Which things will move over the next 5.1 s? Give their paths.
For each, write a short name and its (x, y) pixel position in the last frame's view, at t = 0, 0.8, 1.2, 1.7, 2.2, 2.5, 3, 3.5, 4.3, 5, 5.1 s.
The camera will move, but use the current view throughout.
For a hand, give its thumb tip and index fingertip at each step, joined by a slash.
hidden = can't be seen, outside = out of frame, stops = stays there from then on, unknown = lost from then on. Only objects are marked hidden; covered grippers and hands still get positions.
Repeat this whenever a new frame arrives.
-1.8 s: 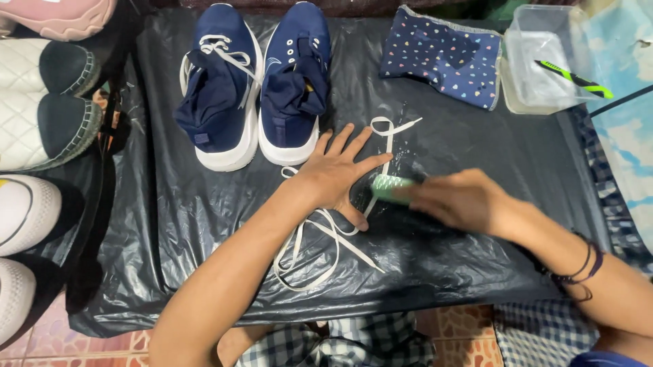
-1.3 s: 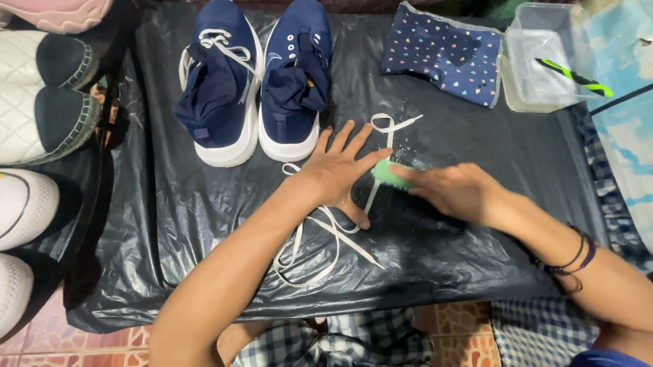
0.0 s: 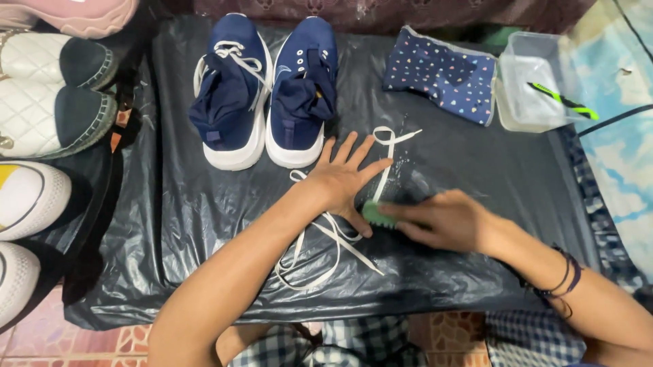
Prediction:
green scrub brush: (384, 214) (389, 213) (398, 182) (397, 192) (399, 192) (395, 199) (400, 195) (401, 178) (404, 174) stops
left hand: (368, 242)/(390, 159) (371, 241)/(389, 159) (372, 242)/(388, 159) (383, 214)/(392, 163) (384, 216)/(393, 165) (384, 224)/(393, 164) (382, 230)/(390, 159) (384, 233)/(390, 158) (386, 237)/(389, 156) (389, 217)/(392, 157) (388, 214)/(393, 157)
right hand: (402, 227)/(385, 213) (404, 225)/(381, 208) (413, 196)/(396, 177) (411, 204)/(391, 189) (414, 204)/(392, 184) (411, 212)/(398, 189) (423, 209)/(410, 181) (415, 195)/(406, 169) (418, 191)/(410, 167) (418, 189)/(417, 177) (418, 190)/(418, 178)

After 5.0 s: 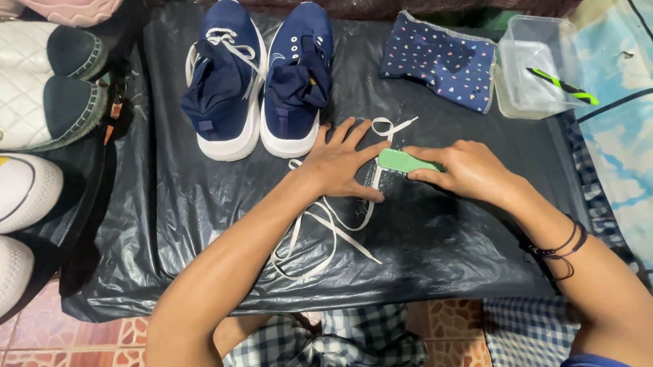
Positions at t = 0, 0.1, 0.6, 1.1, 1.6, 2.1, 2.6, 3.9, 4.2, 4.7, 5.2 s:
green scrub brush: (402, 161) (403, 161) (404, 168) (397, 173) (401, 162) (403, 158) (400, 167) (394, 186) (401, 176) (393, 186) (402, 175)
left hand: (384, 204)/(388, 144) (383, 202)/(389, 144) (383, 189)/(390, 152) (379, 208)/(391, 151) (375, 212)/(390, 143) (375, 213)/(388, 139) (378, 216)/(395, 141) (375, 218)/(393, 141) (375, 219)/(394, 144) (376, 208)/(394, 165) (379, 205)/(391, 162)
right hand: (413, 176)/(413, 164) (414, 177)/(415, 165) (416, 184)/(411, 171) (416, 192)/(400, 164) (416, 179)/(404, 151) (418, 176)/(412, 152) (415, 181)/(404, 157) (408, 201)/(397, 173) (414, 192)/(402, 165) (407, 202)/(393, 174) (415, 190)/(402, 164)

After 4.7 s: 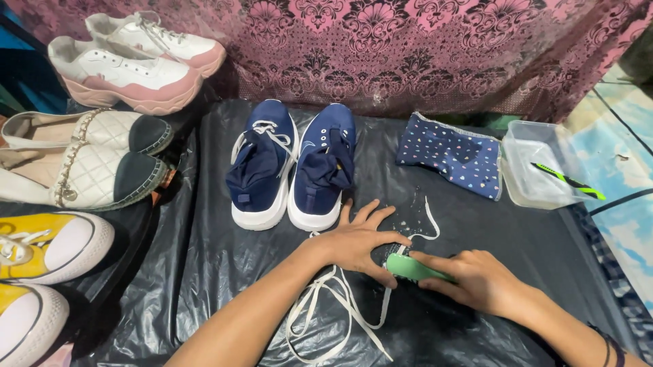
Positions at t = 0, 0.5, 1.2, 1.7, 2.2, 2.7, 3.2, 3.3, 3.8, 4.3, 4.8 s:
green scrub brush: (410, 268) (419, 257) (414, 264) (410, 270) (418, 254) (420, 252) (410, 274) (409, 280) (409, 279) (417, 269) (402, 282)
left hand: (394, 289)/(411, 247) (397, 287)/(408, 244) (395, 279)/(398, 251) (391, 291)/(407, 240) (389, 295)/(412, 235) (393, 298)/(414, 234) (395, 303)/(418, 236) (394, 304)/(417, 238) (398, 307)/(413, 242) (399, 309)/(408, 237) (392, 310)/(406, 228)
right hand: (424, 285)/(410, 256) (432, 274)/(419, 246) (428, 281)/(412, 251) (422, 284)/(409, 256) (431, 271)/(427, 247) (431, 274)/(434, 252) (425, 294)/(423, 272) (422, 301)/(417, 273) (426, 291)/(408, 270) (434, 281)/(415, 254) (416, 298)/(404, 269)

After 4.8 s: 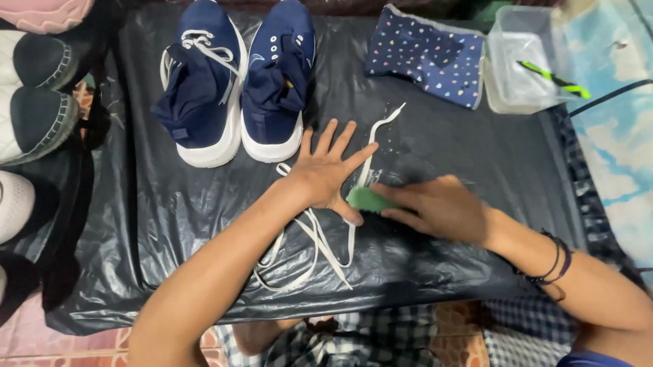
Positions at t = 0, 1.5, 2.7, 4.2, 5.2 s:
green scrub brush: (372, 201) (384, 174) (382, 216) (381, 184) (382, 200)
right hand: (386, 215)/(373, 188) (404, 192)/(385, 165) (397, 224)/(372, 203) (390, 203)/(386, 181) (397, 219)/(392, 193)

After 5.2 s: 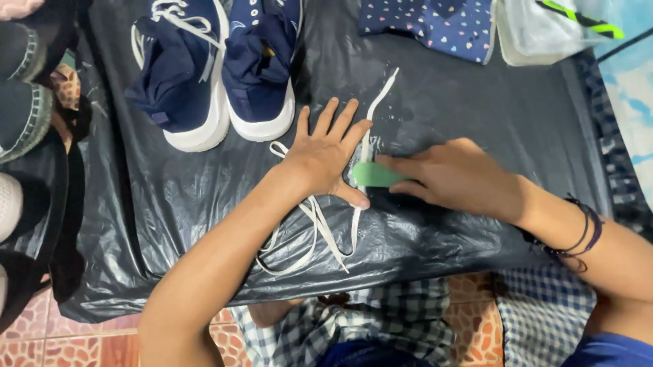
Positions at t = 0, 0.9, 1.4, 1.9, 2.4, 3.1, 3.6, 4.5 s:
green scrub brush: (379, 175) (385, 150) (385, 148) (382, 150) (383, 164) (446, 92) (376, 164) (369, 165)
left hand: (369, 211)/(366, 126) (369, 212)/(367, 126) (368, 211)/(367, 125) (368, 213)/(366, 126) (369, 209)/(366, 125) (356, 180)/(354, 148) (362, 186)/(358, 147) (368, 197)/(365, 140)
right hand: (394, 195)/(389, 167) (399, 169)/(393, 142) (402, 166)/(386, 132) (401, 169)/(388, 137) (407, 175)/(379, 148) (461, 104)/(454, 102) (394, 158)/(372, 143) (378, 176)/(381, 145)

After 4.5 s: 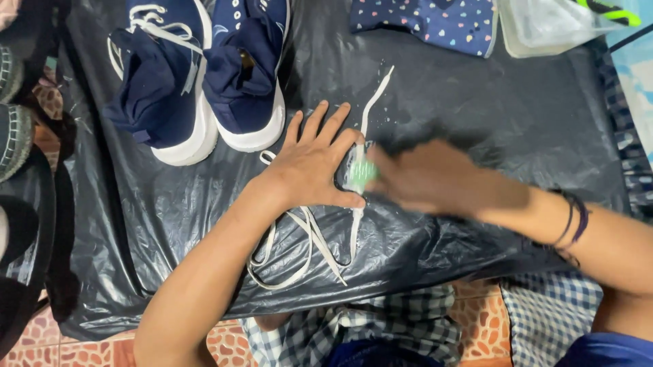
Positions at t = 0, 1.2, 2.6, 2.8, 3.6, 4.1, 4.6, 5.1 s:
green scrub brush: (364, 172) (377, 161) (376, 193) (378, 157) (377, 158) (369, 188) (373, 189) (374, 158)
left hand: (363, 207)/(358, 146) (364, 215)/(359, 146) (363, 220)/(372, 127) (364, 221)/(372, 123) (363, 220)/(370, 123) (363, 221)/(367, 121) stops
right hand: (374, 184)/(376, 149) (391, 181)/(366, 146) (388, 218)/(361, 182) (388, 180)/(364, 141) (385, 194)/(371, 153) (384, 215)/(357, 177) (389, 217)/(355, 175) (388, 190)/(357, 145)

